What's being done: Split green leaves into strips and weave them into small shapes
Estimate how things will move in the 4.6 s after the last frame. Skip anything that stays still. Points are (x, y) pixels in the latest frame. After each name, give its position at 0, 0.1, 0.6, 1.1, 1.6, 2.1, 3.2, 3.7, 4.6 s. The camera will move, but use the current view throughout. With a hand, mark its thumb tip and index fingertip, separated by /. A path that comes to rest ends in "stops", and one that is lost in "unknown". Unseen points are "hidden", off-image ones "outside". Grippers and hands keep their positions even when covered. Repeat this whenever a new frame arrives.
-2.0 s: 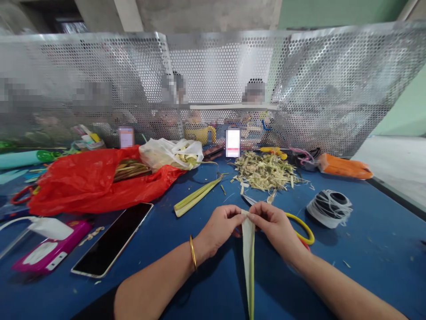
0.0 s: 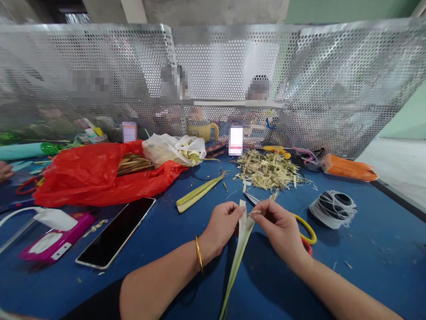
long narrow green leaf: (238, 252) (237, 253) (237, 249) (233, 242) (240, 238) (238, 224) (238, 224) (245, 211) (228, 219)
left hand: (249, 207)/(244, 218) (248, 206)/(243, 217) (251, 209)/(247, 221) (245, 207)/(243, 218) (251, 213)/(249, 221) (247, 208)/(246, 215) (245, 202)/(243, 210) (250, 208)/(247, 216) (230, 193)/(229, 197)
right hand: (251, 212)/(254, 216) (248, 214)/(253, 216) (249, 211)/(256, 220) (242, 217)/(247, 222) (251, 208)/(256, 218) (250, 214)/(251, 216) (262, 248)/(248, 245) (257, 205)/(258, 205) unknown

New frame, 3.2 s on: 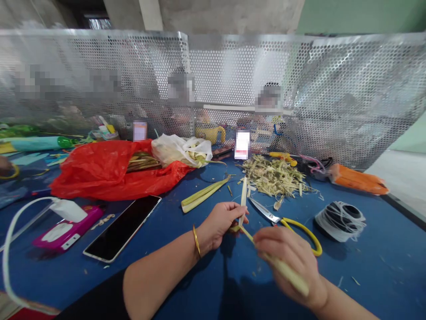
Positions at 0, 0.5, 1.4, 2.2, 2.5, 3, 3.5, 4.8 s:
long narrow green leaf: (242, 228) (250, 216) (232, 223) (261, 220) (263, 220) (263, 216) (248, 227) (230, 193)
red and yellow handled scissors: (283, 224) (283, 224) (283, 224) (283, 224) (283, 224) (283, 224) (283, 224) (286, 206)
left hand: (250, 207)/(248, 215) (255, 213)/(251, 222) (234, 197)/(233, 200) (258, 222)/(255, 230) (262, 229)/(259, 238) (257, 221)/(256, 226) (256, 213)/(257, 219) (231, 192)/(232, 203)
right hand: (267, 254)/(253, 251) (263, 211)/(263, 211) unknown

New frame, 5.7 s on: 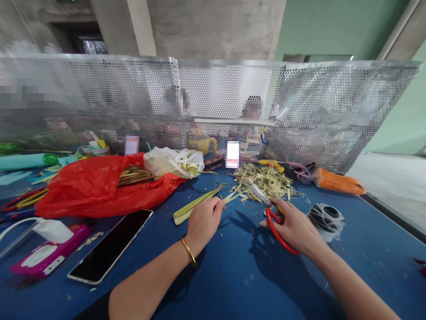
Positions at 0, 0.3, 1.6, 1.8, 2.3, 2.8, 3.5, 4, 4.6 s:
long narrow green leaf: (223, 203) (228, 207) (234, 213) (235, 218) (236, 219) (258, 218) (233, 253) stops
red and yellow handled scissors: (272, 211) (271, 211) (268, 226) (268, 230) (266, 237) stops
wide folded yellow-green leaf: (192, 208) (192, 208) (192, 208) (192, 208) (192, 208) (202, 201) (221, 213) (228, 208) (231, 205)
left hand: (222, 202)/(224, 212) (226, 207)/(227, 217) (233, 211)/(235, 227) (235, 217)/(235, 233) (234, 217)/(232, 229) (200, 205)/(196, 206) (225, 205)/(225, 202) (228, 200)/(226, 203) (233, 213)/(235, 211)
right hand: (268, 219)/(268, 201) (269, 217)/(268, 202) (273, 231)/(267, 216) (270, 224)/(270, 218) (265, 221)/(267, 229) (265, 220)/(273, 238) (240, 224)/(245, 218) (231, 215)/(233, 216) (231, 218)/(233, 209)

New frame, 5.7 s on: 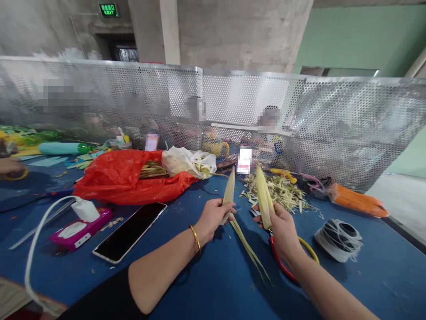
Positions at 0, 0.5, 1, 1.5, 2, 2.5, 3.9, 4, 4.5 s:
long narrow green leaf: (245, 243) (245, 243) (245, 243) (245, 243) (243, 229) (245, 258) stops
wide folded yellow-green leaf: (264, 198) (255, 200) (244, 210) (210, 196) stops
tapered pale green leaf: (229, 191) (230, 186) (232, 190) (204, 169) (213, 170) (245, 220) (240, 259) stops
left hand: (235, 204)/(235, 207) (237, 195)/(234, 205) (245, 205)/(236, 212) (216, 183)/(206, 188) (213, 182)/(207, 185) (240, 217)/(238, 221) (251, 214)/(248, 222) stops
right hand: (262, 206)/(260, 206) (256, 210)/(255, 212) (245, 219)/(241, 214) (248, 225)/(251, 228) (246, 233)/(247, 239) (255, 215)/(253, 219) (250, 215)/(251, 220) stops

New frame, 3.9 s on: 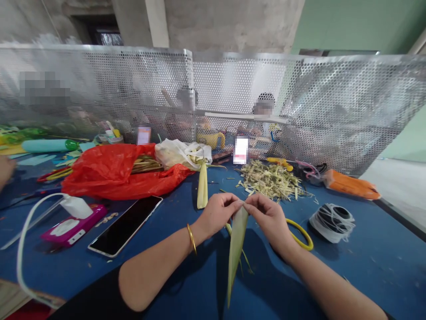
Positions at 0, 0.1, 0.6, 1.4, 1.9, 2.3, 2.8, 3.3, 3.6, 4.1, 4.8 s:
tapered pale green leaf: (236, 245) (237, 245) (234, 246) (233, 243) (232, 238) (231, 236) (231, 235) (231, 230) (236, 226) (238, 222) (237, 218)
right hand: (245, 204)/(246, 208) (245, 204)/(247, 207) (245, 204)/(247, 209) (245, 204)/(247, 209) (242, 206)/(246, 210) (248, 204)/(249, 209) (243, 207)/(248, 216) (242, 209)/(247, 217) (248, 205)/(252, 213) (243, 207)/(248, 218) (244, 207)/(249, 218)

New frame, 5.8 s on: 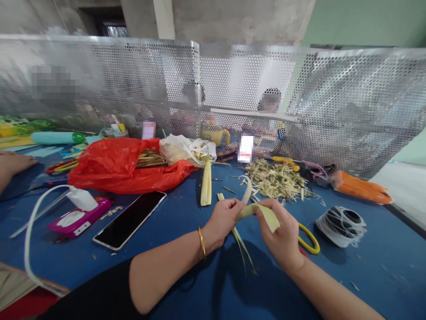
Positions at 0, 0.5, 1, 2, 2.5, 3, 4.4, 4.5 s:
tapered pale green leaf: (253, 210) (293, 195) (256, 204) (245, 216) (239, 219) (244, 208) (250, 210) (252, 208)
left hand: (249, 201)/(243, 211) (242, 197)/(241, 206) (250, 207)/(252, 211) (244, 195)/(243, 198) (245, 198)/(242, 202) (244, 196)/(241, 201) (253, 203)/(252, 217) (253, 204)/(253, 219)
right hand: (260, 211)/(257, 211) (284, 199)/(282, 201) (254, 205)/(257, 211) (245, 223)/(244, 227) (236, 221)/(242, 235) (253, 208)/(254, 199) (258, 202)/(255, 208) (258, 199)/(257, 205)

